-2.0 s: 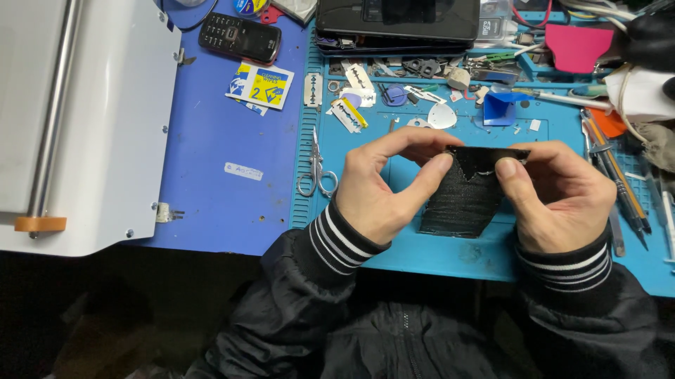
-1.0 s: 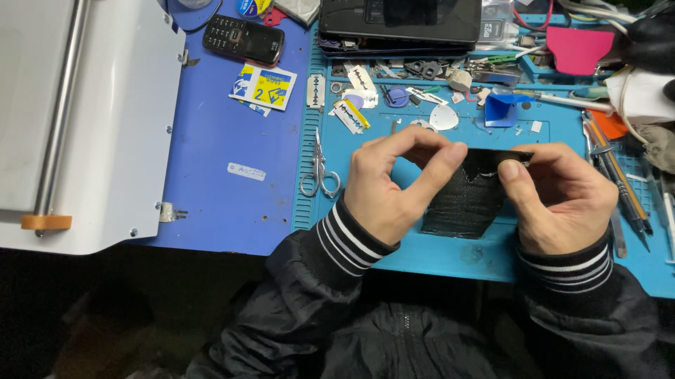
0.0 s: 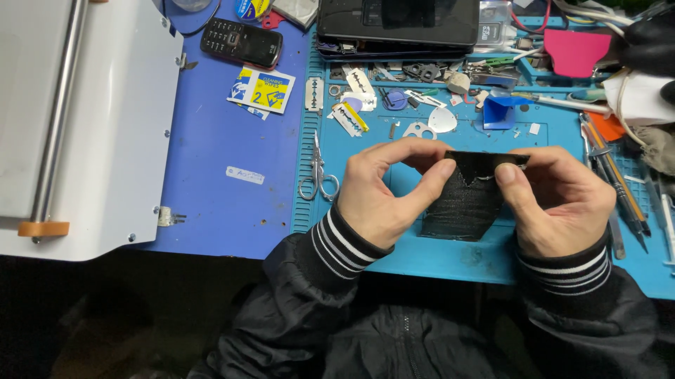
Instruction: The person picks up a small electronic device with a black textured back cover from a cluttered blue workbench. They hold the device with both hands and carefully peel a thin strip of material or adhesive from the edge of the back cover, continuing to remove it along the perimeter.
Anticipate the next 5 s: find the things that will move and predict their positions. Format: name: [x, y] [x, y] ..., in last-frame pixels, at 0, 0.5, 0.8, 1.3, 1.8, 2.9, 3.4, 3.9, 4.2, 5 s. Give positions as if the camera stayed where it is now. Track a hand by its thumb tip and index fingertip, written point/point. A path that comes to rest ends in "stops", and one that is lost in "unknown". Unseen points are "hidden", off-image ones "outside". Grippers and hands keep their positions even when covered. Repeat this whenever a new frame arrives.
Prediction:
left hand: [452, 165]/[452, 158] [452, 164]/[450, 161] [458, 167]/[456, 158] [448, 170]/[451, 159] [448, 164]/[450, 162] [458, 162]/[457, 162] [468, 171]/[462, 160] [463, 170]/[464, 167] [468, 157]/[466, 160] [468, 174]/[466, 167]

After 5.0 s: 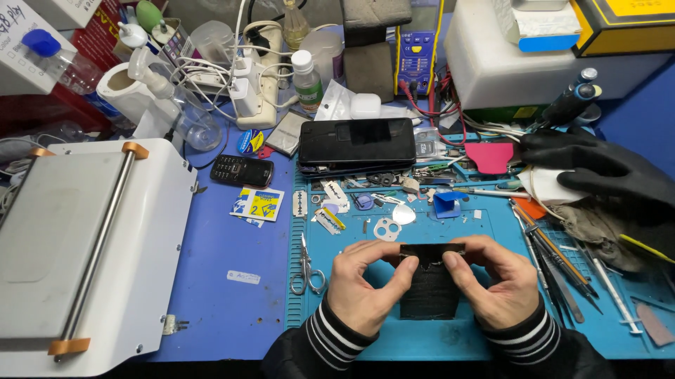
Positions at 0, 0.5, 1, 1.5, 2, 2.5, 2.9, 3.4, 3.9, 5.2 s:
left hand: [415, 259]/[414, 254] [409, 252]/[407, 251] [405, 250]/[406, 256] [414, 257]/[411, 250] [410, 261]/[410, 257] [406, 257]/[407, 255] [410, 253]/[408, 258] [426, 267]/[415, 252] [418, 267]/[416, 257] [422, 279]/[415, 264]

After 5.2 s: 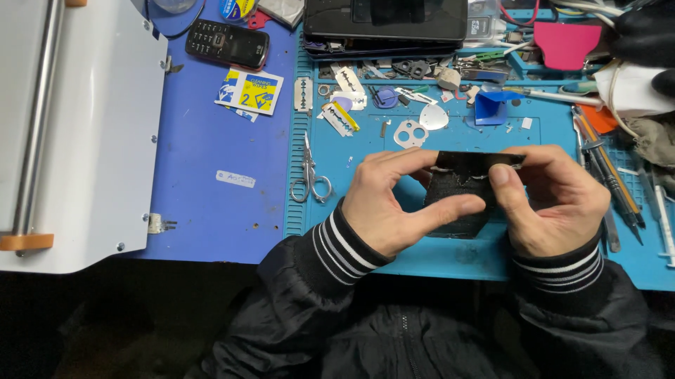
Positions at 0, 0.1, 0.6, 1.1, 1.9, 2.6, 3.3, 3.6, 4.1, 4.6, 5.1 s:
left hand: [471, 196]/[460, 176] [473, 188]/[462, 169] [463, 186]/[455, 171] [442, 182]/[444, 165] [458, 193]/[453, 165] [453, 183]/[443, 166] [452, 195]/[441, 148] [440, 168]/[434, 168] [443, 168]/[436, 174] [440, 165]/[438, 171] [450, 185]/[449, 163]
right hand: [499, 167]/[503, 161] [498, 167]/[502, 161] [499, 169]/[502, 163] [496, 170]/[500, 164] [499, 171]/[503, 167] [501, 171]/[505, 166] [500, 172]/[503, 167] [497, 171]/[500, 166] [465, 166]/[465, 165] [456, 181]/[476, 161] [462, 179]/[484, 168]

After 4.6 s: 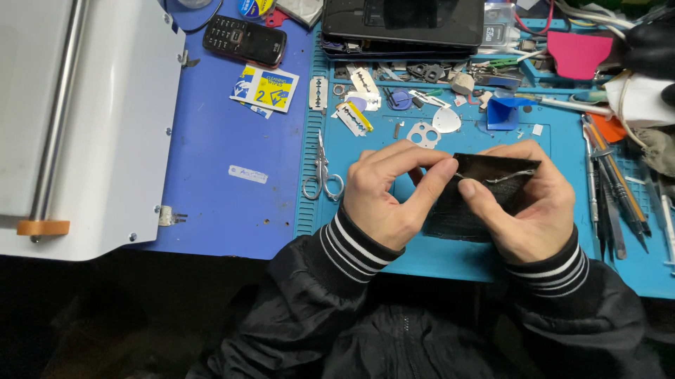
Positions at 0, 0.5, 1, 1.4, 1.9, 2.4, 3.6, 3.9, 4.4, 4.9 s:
black phone screen panel with adhesive layer: [478, 195] [482, 196] [481, 200] [478, 198] [478, 197] [479, 196] [456, 218] [450, 221] [454, 219] [455, 226]
left hand: [452, 166]/[449, 172] [462, 186]/[461, 164] [454, 178]/[457, 169] [458, 175]/[452, 178] [464, 189]/[460, 166] [458, 187]/[459, 166] [453, 175]/[440, 202] [450, 174]/[434, 201] [455, 177]/[439, 200] [459, 171]/[442, 201]
right hand: [465, 183]/[484, 164] [471, 180]/[493, 171] [470, 182]/[488, 172] [466, 184]/[487, 173] [472, 182]/[486, 162] [480, 180]/[489, 166] [475, 179]/[461, 195] [462, 175]/[466, 195] [470, 176]/[470, 200] [474, 177]/[457, 196]

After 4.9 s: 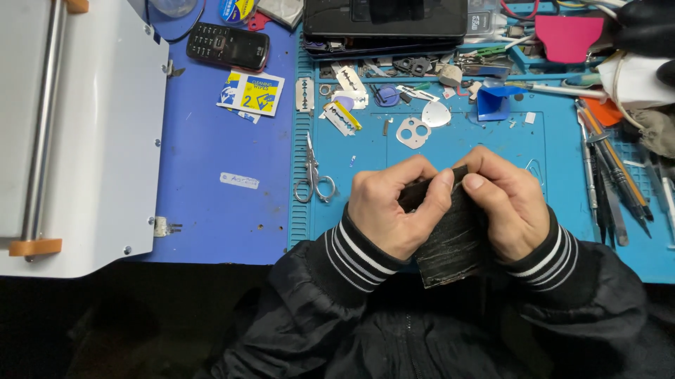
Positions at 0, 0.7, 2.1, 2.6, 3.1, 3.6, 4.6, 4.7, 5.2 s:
left hand: [448, 169]/[434, 199] [445, 174]/[423, 200] [446, 172]/[429, 196] [442, 170]/[422, 196] [441, 172]/[425, 195] [443, 174]/[428, 194] [444, 174]/[428, 195] [444, 174]/[430, 195] [441, 172]/[419, 201]
right hand: [466, 173]/[450, 192] [479, 173]/[449, 179] [469, 171]/[459, 177] [482, 169]/[455, 168] [465, 175]/[457, 169] [465, 171]/[460, 173] [475, 172]/[454, 160] [465, 171]/[457, 180] [467, 172]/[468, 198]

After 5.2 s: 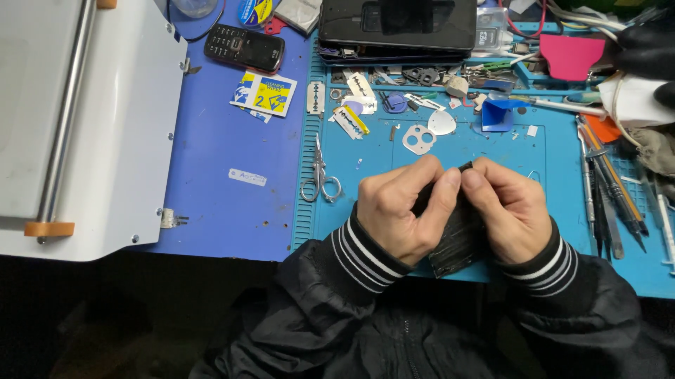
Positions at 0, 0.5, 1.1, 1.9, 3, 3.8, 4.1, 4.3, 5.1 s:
left hand: [453, 175]/[430, 202] [451, 172]/[430, 197] [452, 174]/[434, 200] [452, 176]/[434, 201] [448, 172]/[431, 197] [453, 174]/[436, 194] [451, 171]/[433, 191] [453, 176]/[437, 196] [441, 169]/[453, 159]
right hand: [475, 177]/[475, 203] [482, 184]/[462, 191] [477, 186]/[473, 202] [472, 178]/[468, 187] [487, 181]/[458, 177] [478, 178]/[466, 190] [475, 186]/[460, 179] [484, 180]/[464, 186] [474, 177]/[473, 198]

